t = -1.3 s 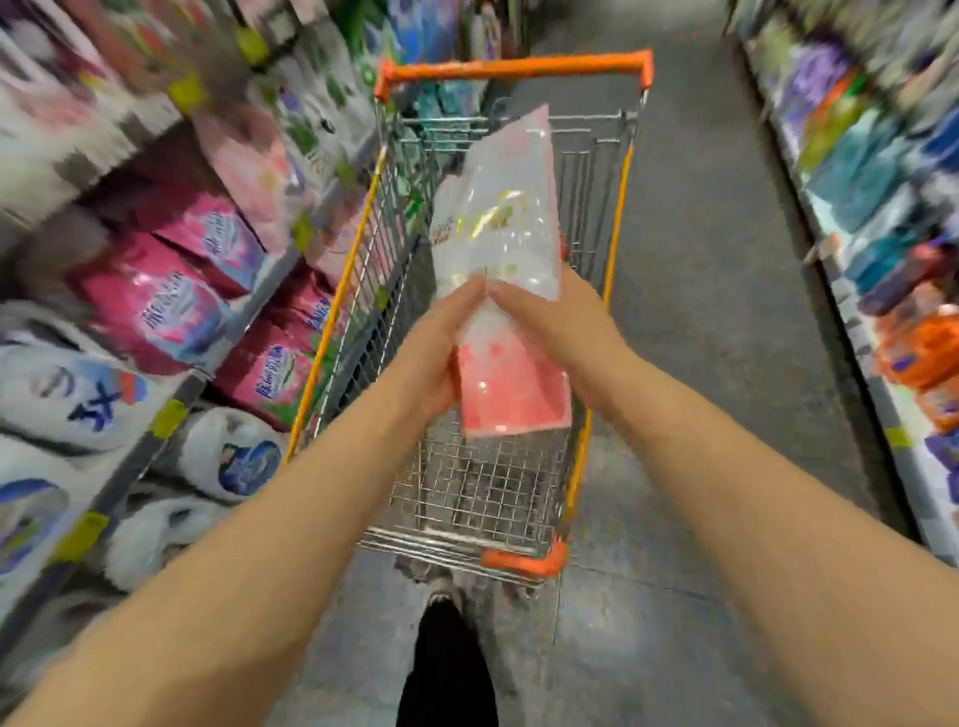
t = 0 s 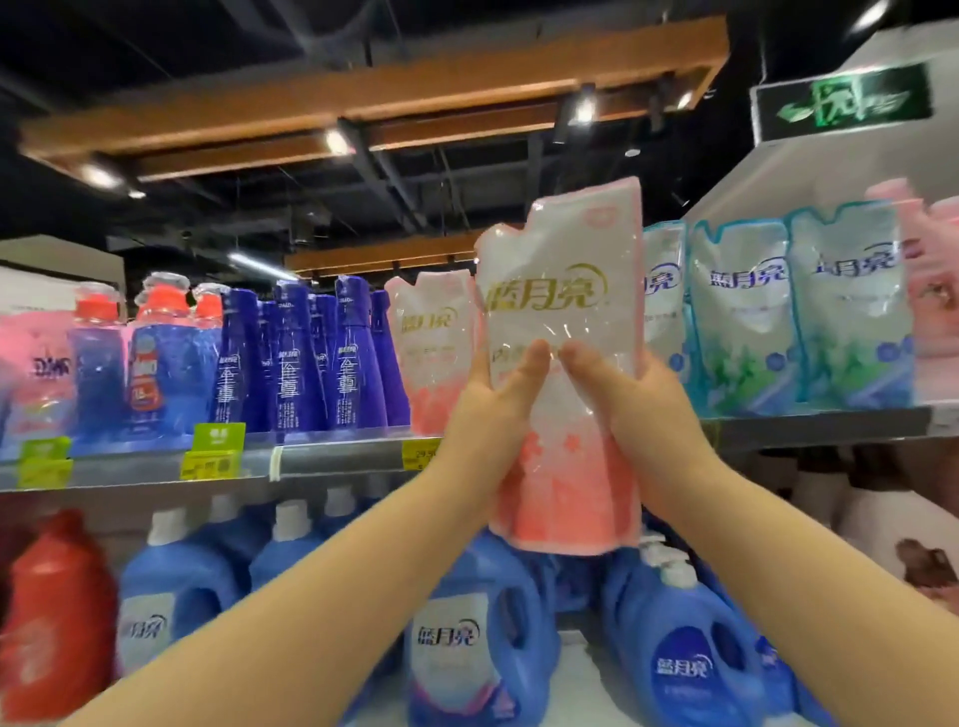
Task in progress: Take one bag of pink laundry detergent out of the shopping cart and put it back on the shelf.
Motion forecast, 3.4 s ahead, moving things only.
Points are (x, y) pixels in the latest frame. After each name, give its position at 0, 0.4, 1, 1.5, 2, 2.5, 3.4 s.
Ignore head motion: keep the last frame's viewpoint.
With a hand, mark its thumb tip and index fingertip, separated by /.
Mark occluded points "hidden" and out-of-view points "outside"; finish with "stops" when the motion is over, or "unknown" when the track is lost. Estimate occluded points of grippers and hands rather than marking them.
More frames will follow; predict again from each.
pink and white detergent pouch: (562, 372) (524, 297) (530, 321) (533, 351) (533, 351) (533, 348) (534, 343)
left hand: (561, 326)/(525, 321) (522, 284)/(497, 272) (537, 312)/(512, 306) (522, 320)/(506, 328) (528, 317)/(492, 322) (535, 335)/(499, 344) (536, 366)/(513, 370)
right hand: (560, 345)/(560, 329) (521, 283)/(526, 286) (550, 290)/(557, 298) (562, 320)/(566, 328) (571, 324)/(562, 334) (553, 333)/(578, 351) (537, 364)/(576, 357)

